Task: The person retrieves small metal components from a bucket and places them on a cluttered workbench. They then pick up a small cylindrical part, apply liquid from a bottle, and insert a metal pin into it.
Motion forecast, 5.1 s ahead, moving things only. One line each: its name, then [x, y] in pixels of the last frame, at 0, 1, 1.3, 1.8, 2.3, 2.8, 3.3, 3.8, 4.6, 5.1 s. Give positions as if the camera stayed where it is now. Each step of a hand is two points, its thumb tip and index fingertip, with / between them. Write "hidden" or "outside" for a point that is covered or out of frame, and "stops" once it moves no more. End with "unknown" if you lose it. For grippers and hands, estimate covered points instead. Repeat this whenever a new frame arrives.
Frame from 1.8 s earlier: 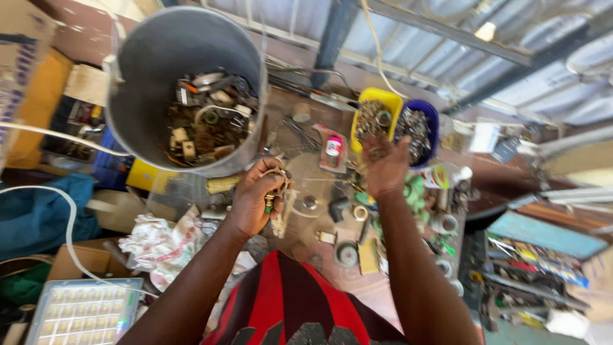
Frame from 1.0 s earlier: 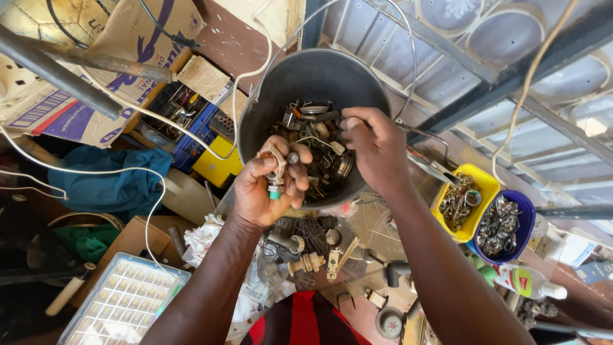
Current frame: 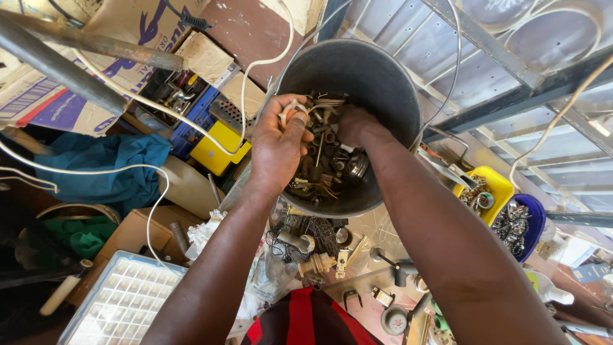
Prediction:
valve handwheel with orange center: [294, 115] [285, 111] stops
left hand: [303, 115]/[303, 102] [293, 107]/[289, 94] [286, 107]/[282, 93] stops
right hand: [346, 131]/[338, 113] [315, 140]/[309, 133] [344, 145]/[346, 142] [308, 173]/[292, 150] [341, 131]/[344, 133] [303, 150]/[295, 146] [323, 143]/[322, 142] [308, 157]/[313, 157] [338, 140]/[343, 133] [317, 147]/[328, 141]

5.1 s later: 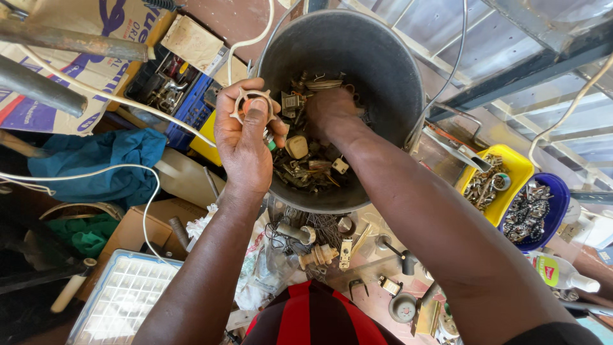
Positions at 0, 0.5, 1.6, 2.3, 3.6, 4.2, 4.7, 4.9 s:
valve handwheel with orange center: [254, 107] [249, 109] [257, 112] [437, 296] [385, 255] [400, 256] [394, 254] [388, 255]
brass valve stem with green tip: [269, 142] [267, 144] hidden hidden [408, 306] [390, 307] [380, 296] [374, 289]
white ceramic lamp holder: hidden hidden [362, 144] outside outside stops
left hand: [259, 101]/[257, 86] [256, 102]/[253, 87] [267, 113]/[256, 100] [446, 300]/[449, 290] [383, 233]/[393, 249] [368, 229]/[388, 247] [359, 248]/[379, 233] [357, 250]/[375, 234]
right hand: [311, 136]/[324, 128] [302, 158]/[304, 139] [360, 149]/[349, 107] outside [456, 307]/[466, 300] [409, 268]/[406, 259] [404, 259]/[398, 247] [398, 258]/[391, 244]

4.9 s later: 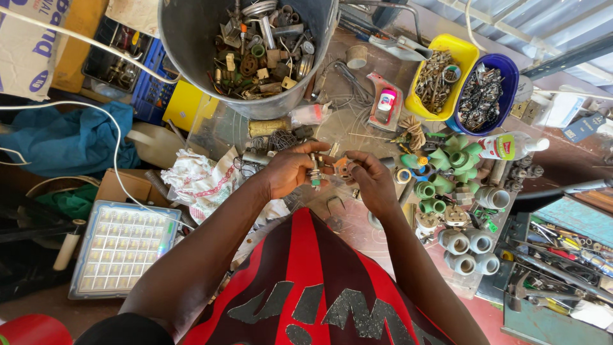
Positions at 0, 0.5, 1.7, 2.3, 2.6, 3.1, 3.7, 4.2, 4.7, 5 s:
gray bucket of scrap parts: [249, 46] [249, 46] [249, 46] [249, 46] [249, 46] [259, 14] [283, 27] [285, 51] [295, 57] [295, 54]
valve handwheel with orange center: [345, 168] hidden [402, 144] [339, 151] [347, 150] hidden hidden [289, 158] [309, 153] [320, 150]
brass valve stem with green tip: [315, 173] [321, 166] [435, 104] stops
left hand: [313, 163]/[330, 148] [313, 149]/[325, 144] [309, 118]/[339, 133] [296, 115]/[333, 125] [307, 124]/[308, 115] [184, 5]/outside outside outside outside outside
right hand: [353, 167]/[347, 158] [318, 179]/[328, 167] [404, 124]/[395, 127] [328, 159]/[327, 143] [353, 136]/[343, 133] [312, 61]/[328, 81] [319, 103]/[319, 134] [288, 125]/[283, 145] [290, 125]/[287, 143] [319, 126]/[314, 138]

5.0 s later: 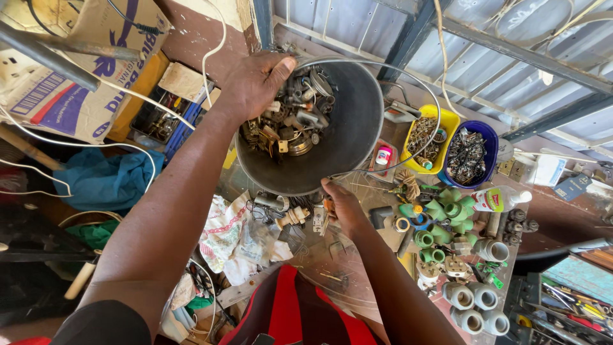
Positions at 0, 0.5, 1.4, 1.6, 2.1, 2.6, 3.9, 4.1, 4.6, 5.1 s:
gray bucket of scrap parts: [308, 127] [310, 124] [304, 110] [303, 109] [312, 121] [317, 132] [311, 126] stops
valve handwheel with orange center: [329, 205] hidden hidden hidden [355, 222] [354, 231] stops
left hand: [292, 62]/[287, 58] [279, 68]/[282, 59] [300, 178]/[299, 168] [308, 181]/[302, 178] [311, 191]/[301, 182] [313, 196]/[301, 184] [310, 195]/[299, 187] [310, 195]/[298, 188] [306, 201]/[295, 190] [305, 202]/[296, 192]
right hand: [327, 184]/[323, 195] [307, 194]/[318, 171] [306, 188]/[311, 170] [310, 188]/[314, 163] [348, 223]/[348, 199] [351, 224]/[344, 203] [392, 240]/[388, 226] [378, 239]/[378, 220] [329, 186]/[324, 178] [288, 156]/[279, 133]

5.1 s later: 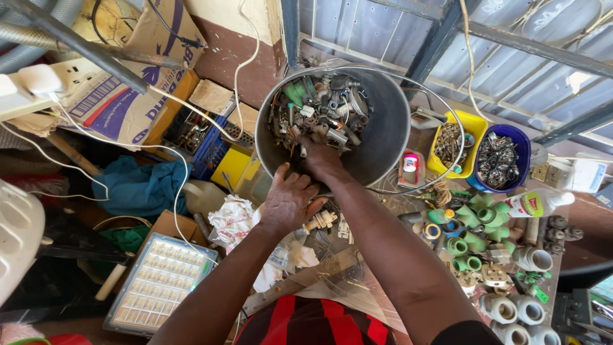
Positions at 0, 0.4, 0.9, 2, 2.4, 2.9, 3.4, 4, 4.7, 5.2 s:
gray bucket of scrap parts: [332, 129] [334, 129] [333, 130] [333, 129] [335, 127] [334, 126] [330, 134] [332, 133] [337, 140] [339, 141]
small silver metal part: hidden hidden hidden hidden hidden [324, 142] [412, 170] hidden hidden hidden
left hand: [323, 202]/[315, 193] [324, 203]/[314, 194] [323, 202]/[314, 192] [325, 202]/[315, 192] [324, 202]/[315, 193] [325, 201]/[315, 193] [323, 204]/[313, 195] [324, 205]/[317, 193] [321, 213]/[320, 197] [308, 215]/[318, 201]
right hand: [306, 161]/[298, 139] [288, 142]/[296, 110] [314, 156]/[302, 148] [312, 131]/[297, 113] [300, 135]/[300, 126] [327, 141]/[329, 140] [417, 184]/[414, 171] [467, 159]/[473, 155] [336, 173]/[338, 165] [330, 159]/[330, 151]

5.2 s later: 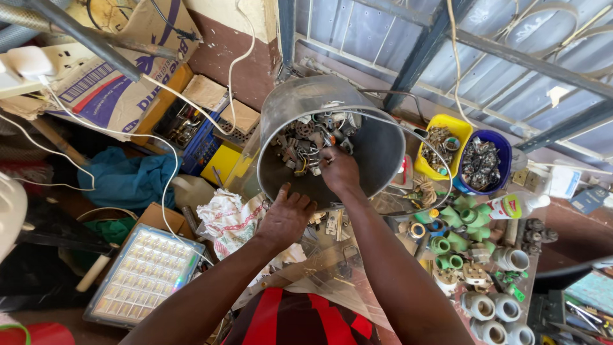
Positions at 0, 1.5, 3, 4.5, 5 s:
gray bucket of scrap parts: [330, 144] [326, 147] [332, 161] stops
tarnished brass pipe fitting: hidden hidden [329, 220] [360, 242] [371, 244]
left hand: [299, 216]/[309, 202] [318, 147]/[314, 141] [322, 210]/[330, 206] [365, 244]/[364, 235] [377, 242]/[369, 243]
right hand: [321, 160]/[322, 152] [341, 187]/[342, 177] [354, 224]/[344, 224] [384, 252]/[373, 255] [388, 234]/[373, 264]

